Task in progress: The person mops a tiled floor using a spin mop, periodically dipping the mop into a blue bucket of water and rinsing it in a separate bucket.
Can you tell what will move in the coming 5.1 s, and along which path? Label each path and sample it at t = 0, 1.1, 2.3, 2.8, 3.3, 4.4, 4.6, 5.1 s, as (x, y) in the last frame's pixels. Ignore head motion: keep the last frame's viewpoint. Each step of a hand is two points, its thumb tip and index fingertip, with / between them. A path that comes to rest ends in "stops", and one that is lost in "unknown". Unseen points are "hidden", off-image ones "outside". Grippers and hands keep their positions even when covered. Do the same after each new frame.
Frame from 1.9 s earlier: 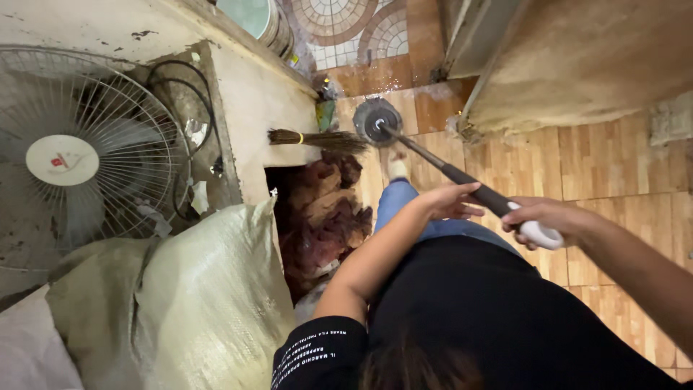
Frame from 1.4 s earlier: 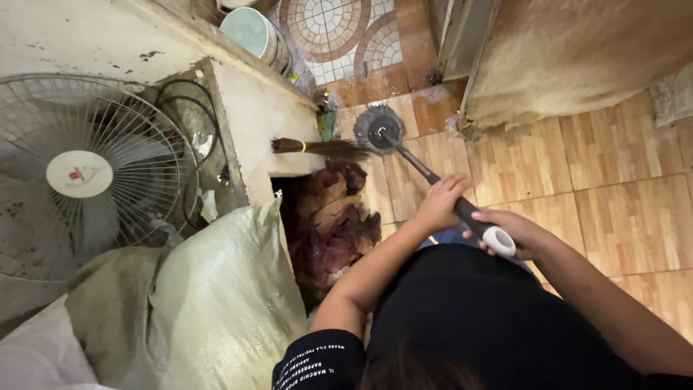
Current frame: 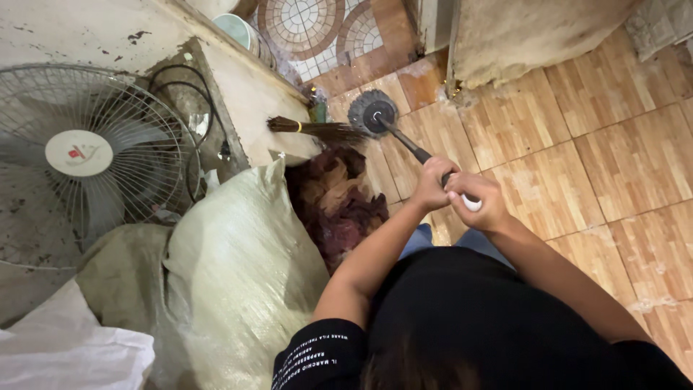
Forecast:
spin mop with grey head: (414, 149) (616, 273) outside outside outside outside outside outside
left hand: (462, 189)/(457, 175) (657, 352)/(657, 330) outside (669, 389)/outside outside outside outside outside
right hand: (451, 191)/(451, 190) outside/(684, 368) outside outside outside outside outside outside

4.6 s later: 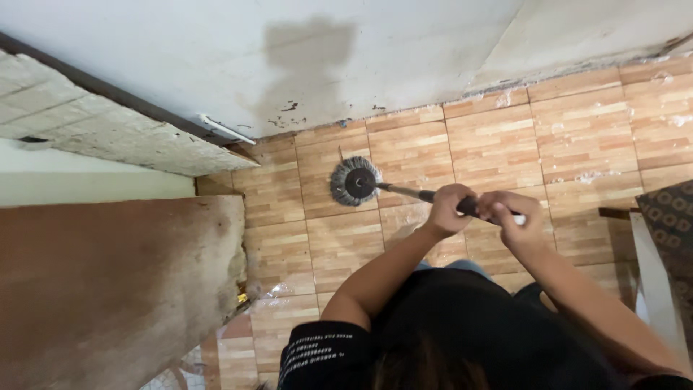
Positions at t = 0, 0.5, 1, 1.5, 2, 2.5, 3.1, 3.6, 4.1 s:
spin mop with grey head: (417, 194) (466, 173) (568, 148) (670, 138) outside outside outside outside outside
left hand: (474, 210)/(473, 199) (510, 205)/(523, 193) (588, 202)/(607, 195) (666, 201)/(692, 193) outside outside outside outside outside
right hand: (498, 203)/(489, 217) (572, 195)/(554, 212) (678, 191)/(652, 210) outside outside outside outside outside outside

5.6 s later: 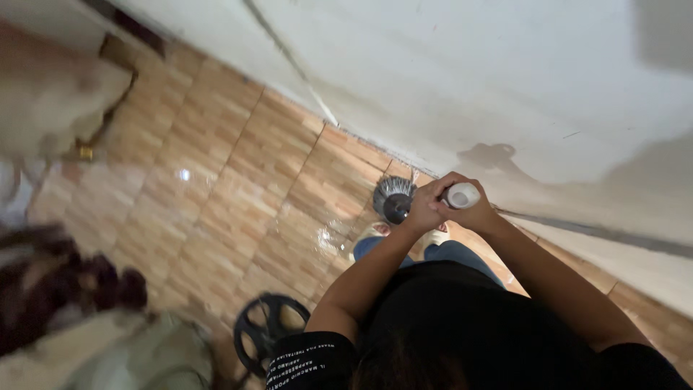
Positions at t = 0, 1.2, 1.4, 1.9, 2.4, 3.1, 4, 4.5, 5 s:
spin mop with grey head: (407, 203) (385, 261) (393, 270) (409, 279) (454, 308) (462, 356) outside outside outside
left hand: (456, 201)/(456, 181) (445, 266)/(433, 263) (455, 273)/(441, 269) (450, 277)/(437, 276) (501, 300)/(487, 301) (499, 333)/(491, 329) outside outside outside
right hand: (431, 206)/(439, 195) (421, 310)/(423, 302) (433, 317)/(436, 310) (573, 235)/(485, 283) (641, 267)/(547, 326) outside outside outside outside

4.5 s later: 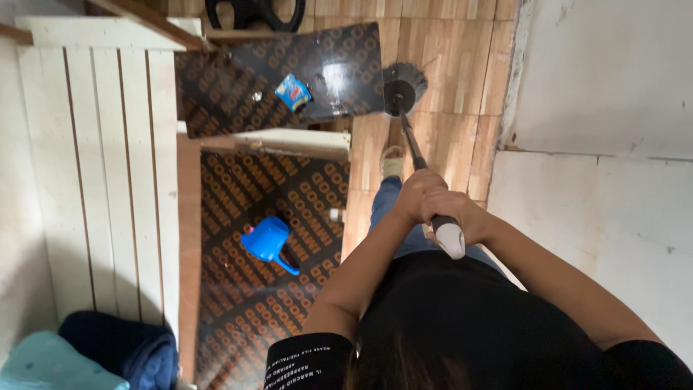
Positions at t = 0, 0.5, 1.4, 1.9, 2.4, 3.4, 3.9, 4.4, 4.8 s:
spin mop with grey head: (417, 155) (419, 220) (386, 278) (357, 307) (311, 292) (337, 266) (417, 234) (533, 229) (602, 193)
blue plastic water dipper: (267, 241) (267, 241) (267, 241) (267, 241) (267, 241) (285, 242) (361, 221) (408, 183) (371, 150)
left hand: (447, 209)/(445, 196) (452, 257)/(447, 250) (418, 306)/(415, 301) (389, 336)/(379, 320) (305, 259)/(285, 251) (307, 254)/(307, 255) (377, 259)/(370, 261) (412, 224)/(406, 229) (386, 189)/(382, 197)
right hand: (428, 237)/(431, 224) (442, 304)/(443, 295) (405, 364)/(402, 353) (363, 375)/(355, 351) (310, 300)/(298, 284) (333, 268)/(337, 255) (421, 233)/(427, 218) (573, 227)/(593, 227) (662, 193)/(685, 191)

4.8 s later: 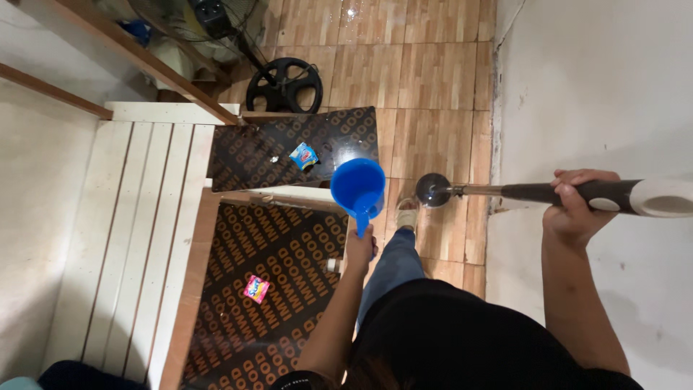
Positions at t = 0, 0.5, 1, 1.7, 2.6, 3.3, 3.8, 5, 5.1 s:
spin mop with grey head: (525, 193) (502, 68) outside outside outside outside outside outside outside
blue plastic water dipper: (358, 190) (361, 123) (368, 69) (364, 19) (362, 21) outside outside outside outside
left hand: (370, 224)/(368, 233) (370, 157)/(369, 169) (378, 106)/(376, 116) (383, 52)/(384, 61) (381, 52)/(382, 61) (352, 12)/(352, 21) outside/(326, 5) outside outside
right hand: (567, 188)/(581, 183) (551, 56)/(563, 56) outside outside outside outside outside outside outside

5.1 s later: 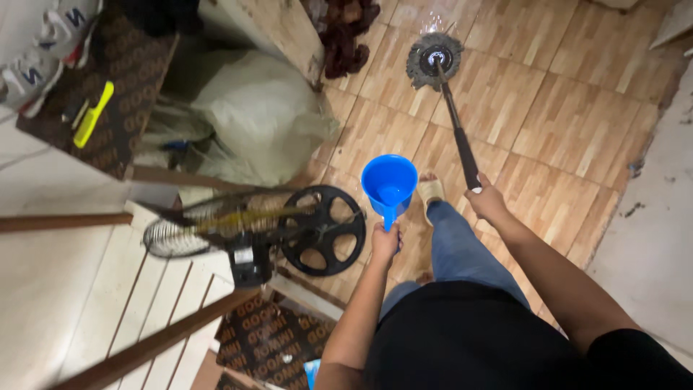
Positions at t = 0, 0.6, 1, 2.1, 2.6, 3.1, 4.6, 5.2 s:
spin mop with grey head: (455, 119) outside outside (459, 50) (450, 177) (457, 227) (467, 379) (433, 293)
blue plastic water dipper: (389, 185) (398, 100) (391, 92) (381, 124) (354, 194) (361, 221) (382, 303) (365, 261)
left hand: (397, 221)/(393, 227) (406, 133)/(402, 141) (399, 119)/(396, 127) (392, 157)/(388, 165) (363, 231)/(359, 237) (368, 260)/(367, 268) (389, 339)/(389, 341) (373, 296)/(372, 300)
right hand: (464, 192)/(480, 171) (459, 54)/(468, 46) (457, 5)/outside (479, 124)/(486, 114) (473, 266)/(491, 248) (481, 319)/(497, 291) outside (462, 366)/(463, 346)

